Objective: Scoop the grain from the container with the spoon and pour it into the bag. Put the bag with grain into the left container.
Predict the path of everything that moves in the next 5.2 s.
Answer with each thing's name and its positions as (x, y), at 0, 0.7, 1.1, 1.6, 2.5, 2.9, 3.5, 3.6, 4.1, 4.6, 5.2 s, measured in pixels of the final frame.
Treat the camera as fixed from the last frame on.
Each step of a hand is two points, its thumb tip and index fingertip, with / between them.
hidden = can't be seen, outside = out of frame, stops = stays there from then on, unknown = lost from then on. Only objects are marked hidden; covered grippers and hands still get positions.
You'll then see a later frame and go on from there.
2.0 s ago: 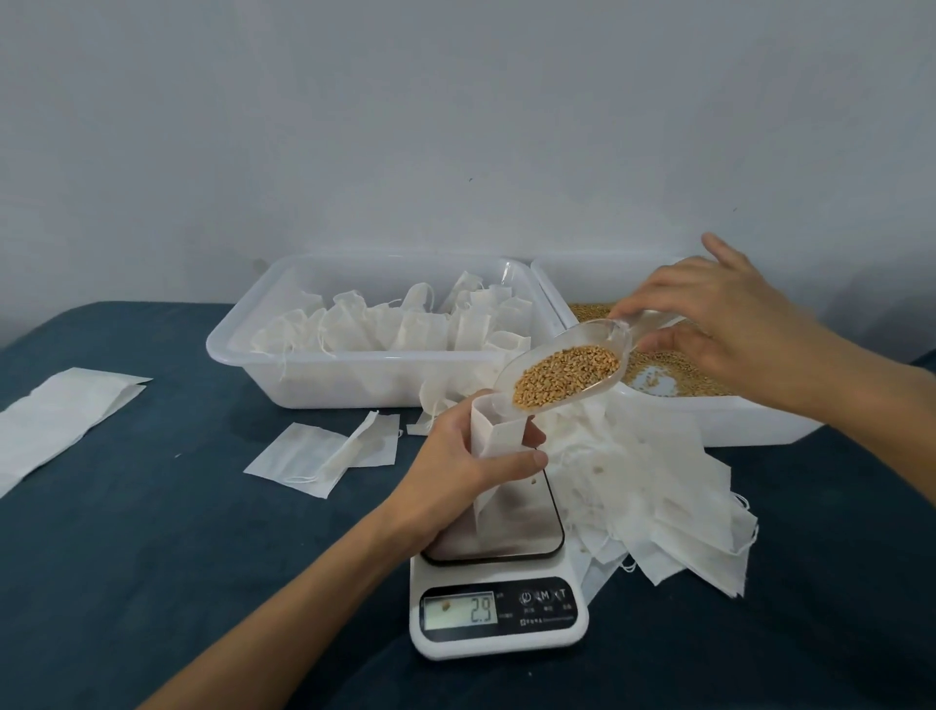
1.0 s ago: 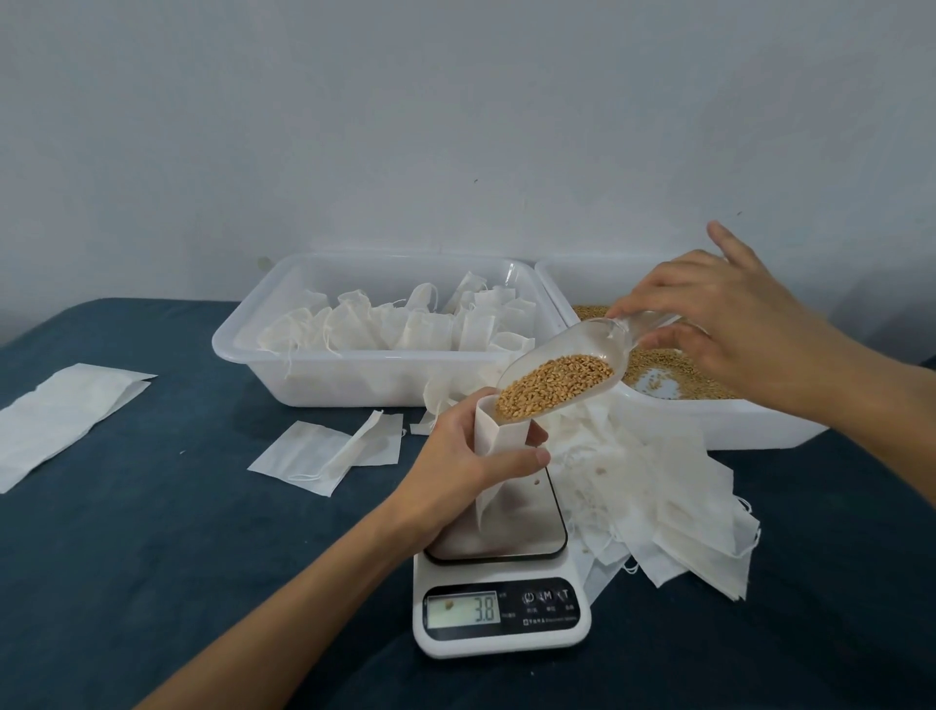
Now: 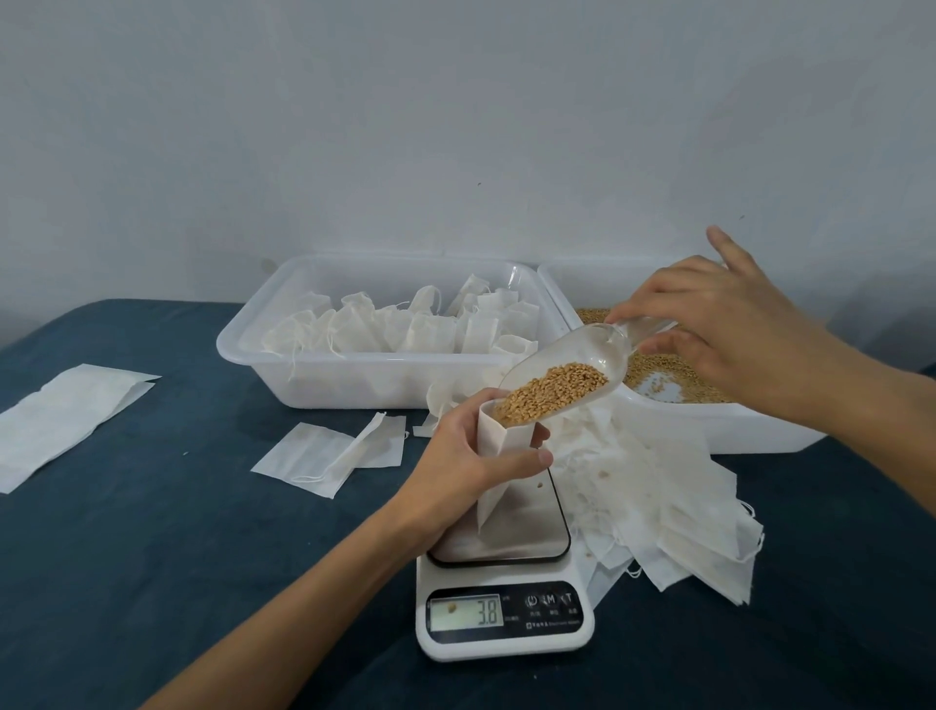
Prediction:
clear plastic scoop: (570, 372) (570, 370) (569, 370) (570, 369) (572, 368) (572, 368) (571, 368) (572, 367) (601, 350) (654, 382) (661, 381)
white drawstring bag: (502, 455) (502, 454) (501, 455) (502, 455) (502, 454) (502, 454) (503, 455) (502, 454) (499, 458) (498, 461) (399, 276)
left hand: (546, 456)/(536, 410) (545, 457)/(532, 402) (545, 454)/(530, 393) (545, 455)/(528, 391) (545, 456)/(527, 393) (546, 454)/(527, 392) (546, 455)/(528, 391) (547, 454)/(529, 390) (538, 450)/(527, 395) (516, 422)/(534, 418) (386, 245)/(412, 253)
right hand: (645, 341)/(614, 317) (646, 341)/(615, 317) (647, 342)/(614, 318) (646, 342)/(615, 317) (649, 340)/(619, 314) (649, 339)/(617, 313) (653, 340)/(616, 316) (652, 344)/(617, 318) (649, 363)/(635, 348) (695, 396)/(703, 382) (523, 392)/(528, 417)

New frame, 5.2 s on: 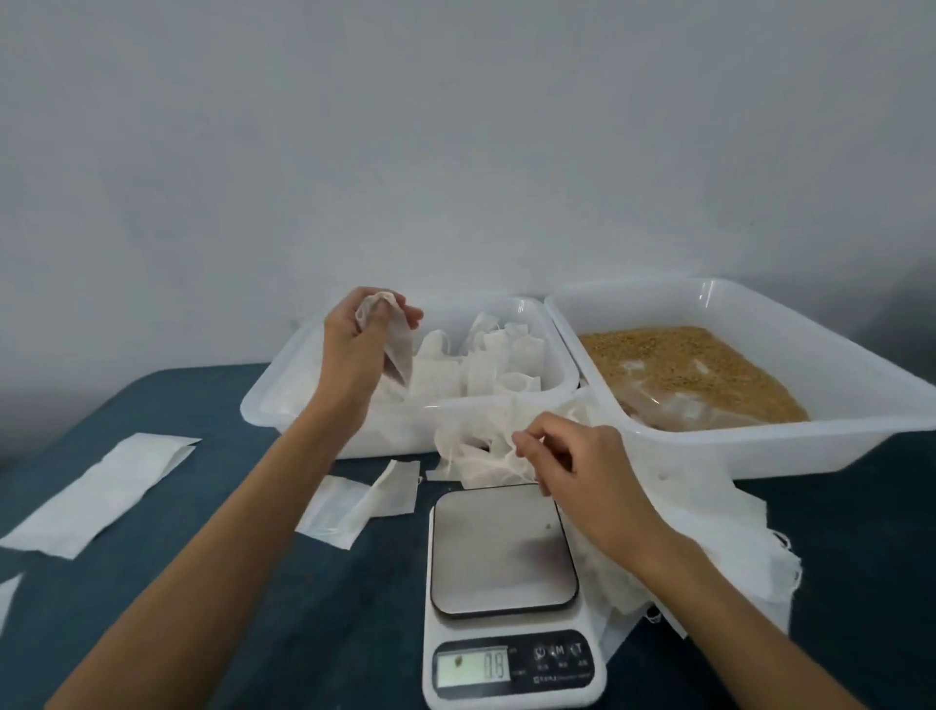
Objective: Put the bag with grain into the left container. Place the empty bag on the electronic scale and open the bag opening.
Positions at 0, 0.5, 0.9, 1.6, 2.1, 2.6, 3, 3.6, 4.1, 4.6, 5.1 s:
white drawstring bag: (390, 334) (372, 378) hidden hidden hidden hidden hidden hidden hidden hidden hidden
white drawstring bag: (385, 493) (385, 493) (396, 472) (499, 442) (514, 463) (516, 469) (527, 470) (514, 431) (512, 436) stops
left hand: (379, 305)/(402, 309) (338, 351)/(334, 347) (377, 458)/(389, 461) (480, 428)/(462, 458) (527, 457)/(532, 456) (517, 455)/(520, 466) (505, 440)/(521, 464) (506, 436)/(482, 406) (490, 433)/(488, 427) (467, 427)/(457, 432) (458, 434)/(479, 418)
right hand: (516, 435)/(524, 460) (527, 443)/(533, 467) (522, 443)/(526, 468) (542, 430)/(546, 438) (527, 436)/(533, 444) (521, 437)/(531, 433) (537, 434)/(550, 436) (552, 421)/(537, 415) (549, 429)/(553, 430) (544, 423)/(543, 446) (533, 431)/(550, 475)

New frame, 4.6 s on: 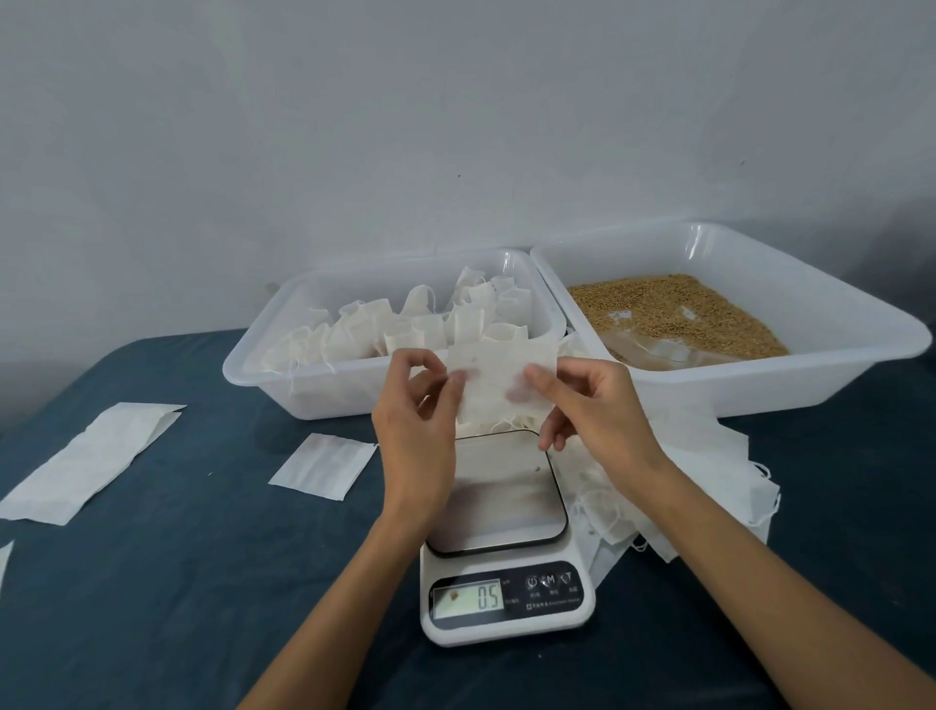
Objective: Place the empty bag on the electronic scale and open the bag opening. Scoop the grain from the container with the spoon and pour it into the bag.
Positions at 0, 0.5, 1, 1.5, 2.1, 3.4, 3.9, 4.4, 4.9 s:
clear plastic scoop: (655, 350) (655, 350) (655, 350) (655, 350) (655, 350) (657, 347) (677, 294) (642, 314) (658, 300)
white drawstring bag: (500, 381) (495, 383) (494, 386) (494, 397) (488, 393) (479, 403) (478, 402) stops
left hand: (455, 374)/(445, 378) (446, 383)/(467, 365) (443, 382)/(466, 365) (448, 395)/(473, 376) (439, 368)/(440, 345) (528, 406)/(511, 384) (524, 406)/(506, 384) stops
right hand: (532, 366)/(532, 390) (520, 373)/(538, 415) (519, 383)/(554, 424) (521, 382)/(512, 407) (521, 378)/(543, 417) (708, 359)/(717, 352) (696, 306)/(704, 303) (652, 322)/(675, 322) (687, 306)/(715, 309)

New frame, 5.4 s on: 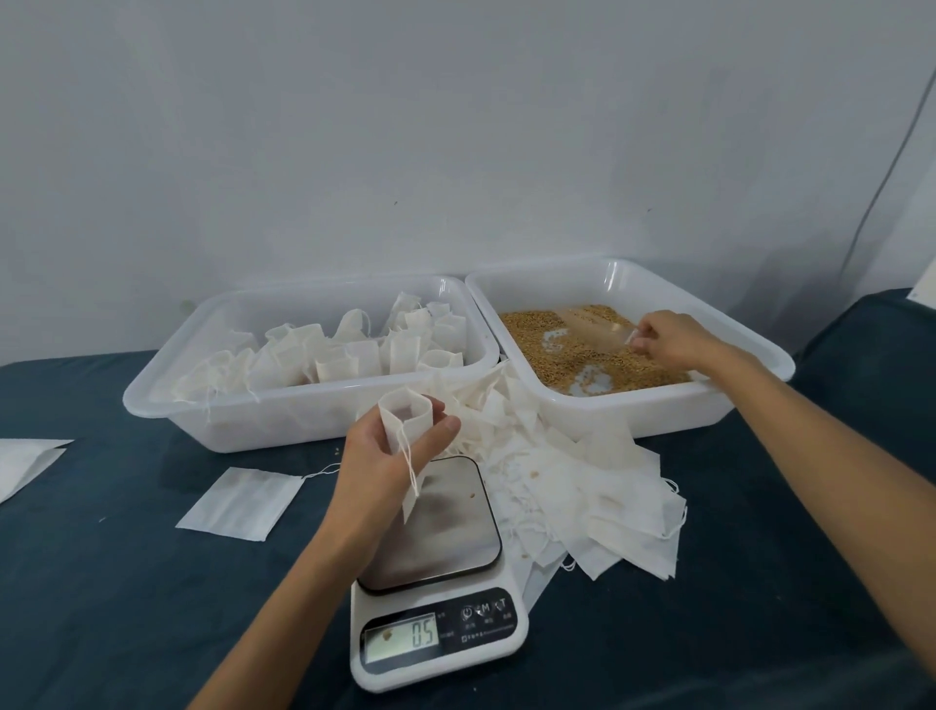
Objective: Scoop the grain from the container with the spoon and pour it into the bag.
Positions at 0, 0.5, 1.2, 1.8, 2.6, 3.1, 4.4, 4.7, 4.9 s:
clear plastic scoop: (597, 329) (595, 335) (496, 369) (493, 375) (490, 382) stops
white drawstring bag: (407, 435) (412, 434) (425, 444) (435, 460) (437, 466) stops
left hand: (460, 418)/(445, 413) (460, 430)/(441, 404) (468, 444)/(450, 419) (482, 460)/(453, 413) stops
right hand: (632, 343)/(639, 347) (635, 352)/(634, 349) (554, 350)/(526, 333) (558, 337)/(520, 321) stops

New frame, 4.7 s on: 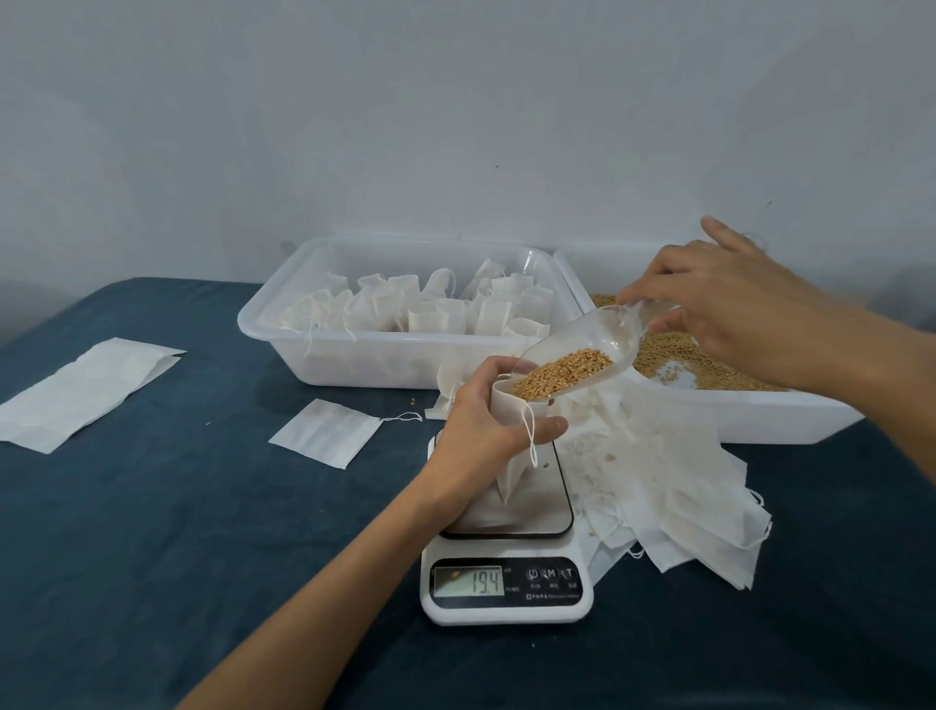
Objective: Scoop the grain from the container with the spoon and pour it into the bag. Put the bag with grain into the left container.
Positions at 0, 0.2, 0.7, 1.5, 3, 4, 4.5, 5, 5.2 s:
clear plastic scoop: (579, 356) (579, 357) (579, 358) (580, 358) (643, 346) (669, 362) stops
white drawstring bag: (515, 432) (515, 431) (514, 433) (514, 432) (511, 434) (541, 310) hidden hidden hidden
white drawstring bag: (326, 432) (326, 432) (326, 432) (326, 432) (326, 432) (326, 432) (326, 432) (339, 421) (382, 408)
left hand: (564, 428)/(538, 373) (564, 427)/(538, 374) (563, 427)/(537, 372) (566, 422)/(539, 368) (522, 382)/(541, 381) (552, 297)/(551, 294) (387, 453)/(373, 437) (349, 430)/(345, 446) (366, 419)/(362, 437)
right hand: (657, 321)/(621, 298) (658, 323)/(619, 299) (660, 321)/(620, 301) (657, 321)/(619, 298) (654, 316)/(658, 337) (576, 381)/(587, 408) (562, 389)/(575, 419) stops

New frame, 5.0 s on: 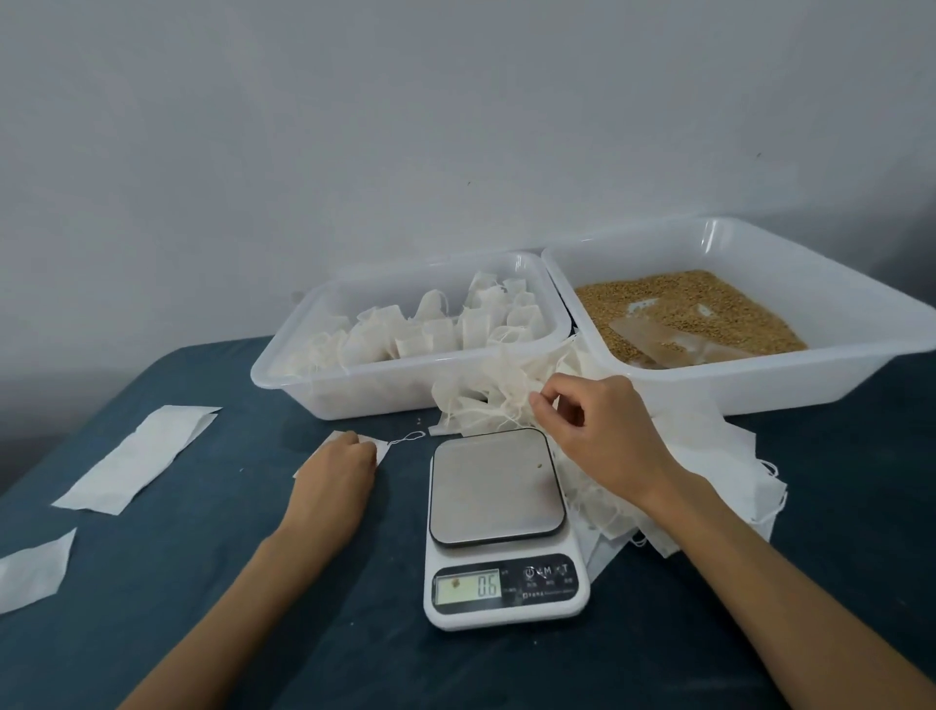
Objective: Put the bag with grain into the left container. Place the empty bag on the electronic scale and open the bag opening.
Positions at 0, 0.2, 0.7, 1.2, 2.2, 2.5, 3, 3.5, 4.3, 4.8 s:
white drawstring bag: (348, 451) (382, 434) (520, 419) (509, 421) (512, 390) (505, 394) (506, 397) (506, 400) (499, 406) (485, 431)
left hand: (360, 458)/(358, 473) (370, 446)/(368, 463) (524, 402)/(530, 403) (512, 414)/(508, 393) (479, 404)/(492, 388) (491, 410)/(495, 374) (467, 394)/(476, 374) (470, 396)/(480, 373) (541, 427)/(507, 362) (525, 436)/(526, 391)
right hand: (533, 394)/(549, 419) (534, 391)/(550, 418) (517, 393)/(517, 396) (530, 403)/(508, 403) (543, 378)/(547, 378) (541, 374)/(540, 377) (535, 380)/(539, 408) (531, 383)/(537, 409) (524, 366)/(531, 405) (451, 329)/(479, 418)

